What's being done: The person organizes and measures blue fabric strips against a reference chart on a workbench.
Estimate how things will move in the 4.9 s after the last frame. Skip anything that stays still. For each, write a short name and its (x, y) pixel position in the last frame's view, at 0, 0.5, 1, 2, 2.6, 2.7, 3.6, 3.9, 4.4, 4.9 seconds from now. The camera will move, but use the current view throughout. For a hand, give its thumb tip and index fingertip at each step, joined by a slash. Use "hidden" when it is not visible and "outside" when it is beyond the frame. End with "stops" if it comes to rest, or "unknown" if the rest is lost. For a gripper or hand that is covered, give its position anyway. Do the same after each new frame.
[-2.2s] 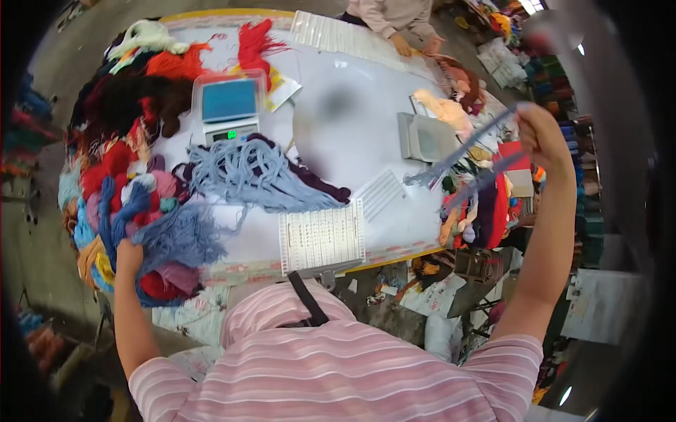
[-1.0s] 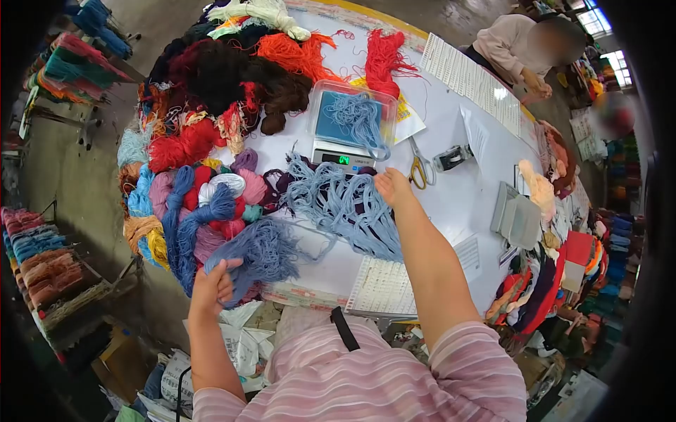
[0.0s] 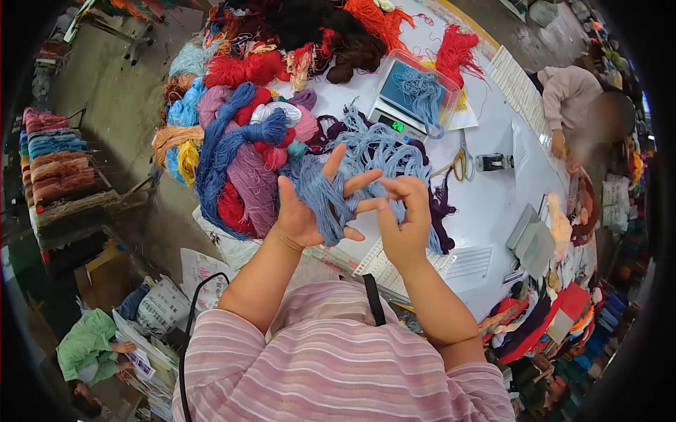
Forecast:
large blue yarn bundle: (320, 192) (313, 205) (314, 197) (325, 162) (327, 194) (325, 217) (316, 275) (319, 271) (316, 260) (306, 250)
small bunch of blue yarn strands: (423, 97) (423, 97) (423, 97) (422, 93) (408, 149) (398, 176) (396, 257) (395, 254) (400, 250) (423, 255)
left hand: (278, 168)/(347, 144) (304, 189)/(365, 175) (319, 188)/(362, 176) (312, 156)/(321, 162) (341, 183)/(380, 163) (346, 213)/(396, 191) (350, 280)/(392, 250) (350, 278)/(390, 246) (336, 262)/(381, 246) (288, 226)/(303, 273)
right hand: (384, 201)/(386, 185) (355, 206)/(363, 201) (359, 185)/(367, 175) (438, 133)/(435, 137) (377, 212)/(373, 207) (356, 236)/(358, 226) (361, 276)/(364, 274) (362, 273)/(363, 272) (373, 275)/(370, 264) (479, 262)/(464, 278)

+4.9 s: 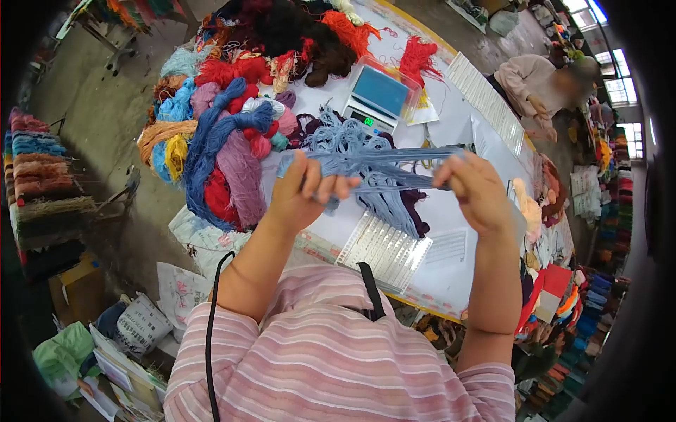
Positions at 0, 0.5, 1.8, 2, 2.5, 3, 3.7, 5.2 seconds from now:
large blue yarn bundle: (312, 169) (273, 180) (380, 202) (381, 205) (370, 197) (370, 187) (372, 198) (335, 185)
small bunch of blue yarn strands: (407, 167) (498, 208) hidden hidden hidden hidden (443, 179) hidden
left hand: (298, 147)/(308, 192) (227, 133)/(235, 149) (334, 161)/(400, 136) (325, 146)/(396, 129) (398, 189)/(414, 174) (391, 212)/(406, 165) (354, 213)/(362, 225) (309, 165)/(312, 163)
right hand: (452, 159)/(444, 178) (611, 256)/(610, 252) (408, 184)/(406, 189) (409, 199)/(422, 187) (397, 213)/(402, 206) (391, 216)/(397, 213) (490, 160)/(484, 165) (476, 250)/(469, 252)

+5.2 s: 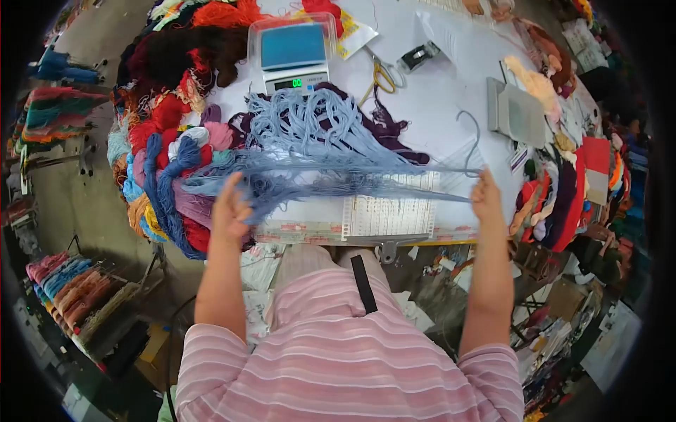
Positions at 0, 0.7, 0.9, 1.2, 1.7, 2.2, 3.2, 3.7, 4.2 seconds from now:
large blue yarn bundle: (269, 185) (288, 176) (288, 175) (277, 178) (253, 185) (235, 200) (224, 179) (230, 170) (234, 165)
small bunch of blue yarn strands: hidden hidden hidden (417, 177) (485, 210) (573, 242) outside outside outside
left hand: (232, 182)/(239, 175) (344, 167)/(343, 165) (337, 169)/(332, 172) (313, 170)/(307, 171) (215, 181)/(218, 174) (189, 203)/(191, 209) (196, 185)/(202, 183) (204, 182)/(208, 180) (213, 176)/(217, 175)
right hand: (486, 169)/(479, 174) (357, 171)/(362, 170) (363, 174)/(363, 178) (487, 172)/(474, 167) (625, 229)/(622, 213) (617, 224)/(615, 225) outside unknown

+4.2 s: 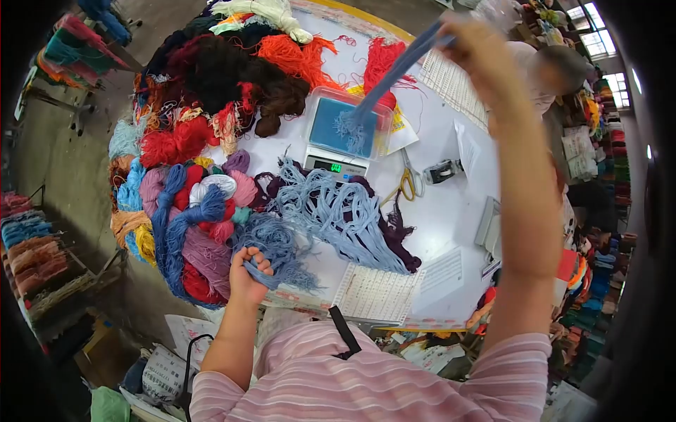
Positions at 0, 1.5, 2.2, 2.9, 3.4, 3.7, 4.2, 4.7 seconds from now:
large blue yarn bundle: (271, 248) (272, 246) (298, 366) (323, 376) (309, 365) (287, 364) (227, 308) (318, 351)
small bunch of blue yarn strands: (386, 87) (353, 132) (304, 381) hidden hidden hidden (437, 250) (396, 357)
left hand: (245, 250)/(252, 252) (256, 246)/(265, 256) (221, 385)/(288, 365) (294, 393)/(351, 348) (291, 401)/(334, 350) (317, 393)/(330, 348) (129, 335)/(144, 356) (298, 363)/(332, 340)
right hand: (451, 22)/(446, 32) (376, 166)/(376, 166) (325, 397)/(325, 377) (358, 378)/(360, 375) (335, 373)/(337, 365) (342, 384)/(340, 379) (553, 254)/(551, 255) (437, 360)/(420, 337)

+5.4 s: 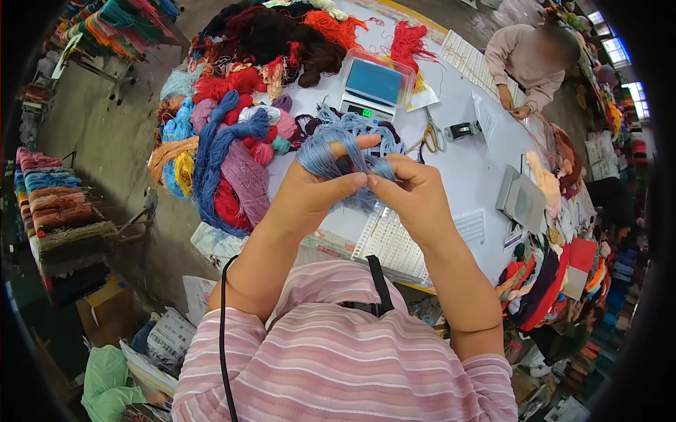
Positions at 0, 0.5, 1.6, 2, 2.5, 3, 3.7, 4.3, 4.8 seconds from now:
large blue yarn bundle: (336, 160) (333, 167) (217, 198) (250, 177) (264, 171) (264, 171) (298, 147) (308, 144) (329, 135)
small bunch of blue yarn strands: (380, 169) (395, 164) (535, 267) (580, 209) (482, 47) (378, 71) (379, 76) (379, 76) (383, 96)
left hand: (364, 179)/(372, 143) (332, 179)/(379, 168) (100, 174)/(99, 168) (185, 117)/(189, 106) (315, 170)/(314, 171) (326, 153)/(320, 157) (310, 118)/(320, 116) (313, 123)/(327, 123) (339, 115)/(368, 104)
right hand: (369, 183)/(373, 186) (407, 169)/(393, 180) (612, 269)/(609, 265) (629, 182)/(624, 177) (586, 28)/(575, 22) (409, 85)/(407, 88) (410, 110)/(406, 115) (405, 107)/(401, 113) (369, 125)/(365, 128)

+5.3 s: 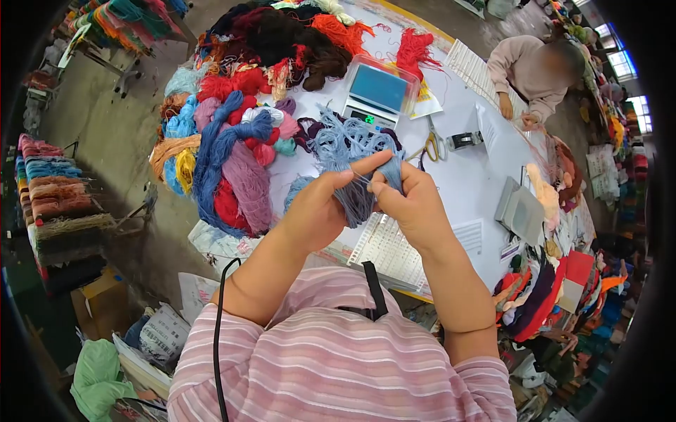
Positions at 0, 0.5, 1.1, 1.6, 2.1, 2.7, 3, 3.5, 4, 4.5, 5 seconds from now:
large blue yarn bundle: (338, 192) (312, 212) (327, 195) (333, 180) (327, 163) (335, 148) (337, 145) (307, 201) (221, 192) (245, 179) (287, 157)
small bunch of blue yarn strands: (391, 169) (419, 155) hidden hidden hidden hidden hidden (437, 153) (513, 215) (598, 210) (506, 62)
left hand: (348, 171)/(384, 157) (317, 180)/(354, 171) (259, 166)/(313, 139) (333, 152)/(373, 140) (354, 177)/(362, 129) (331, 162)/(363, 112) (371, 157)/(380, 118) (243, 157)/(259, 180) (107, 166)/(107, 166) (151, 128)/(152, 110) (239, 126)/(246, 117)
right hand: (373, 186)/(375, 187) (491, 122)/(471, 124) (373, 182)/(382, 183) (364, 196)/(367, 194) (363, 184)/(360, 180) (383, 160)/(377, 165) (386, 153)/(380, 161) (513, 124)/(507, 129) (594, 229)/(593, 232) (627, 180)/(624, 182) (584, 35)/(578, 34)

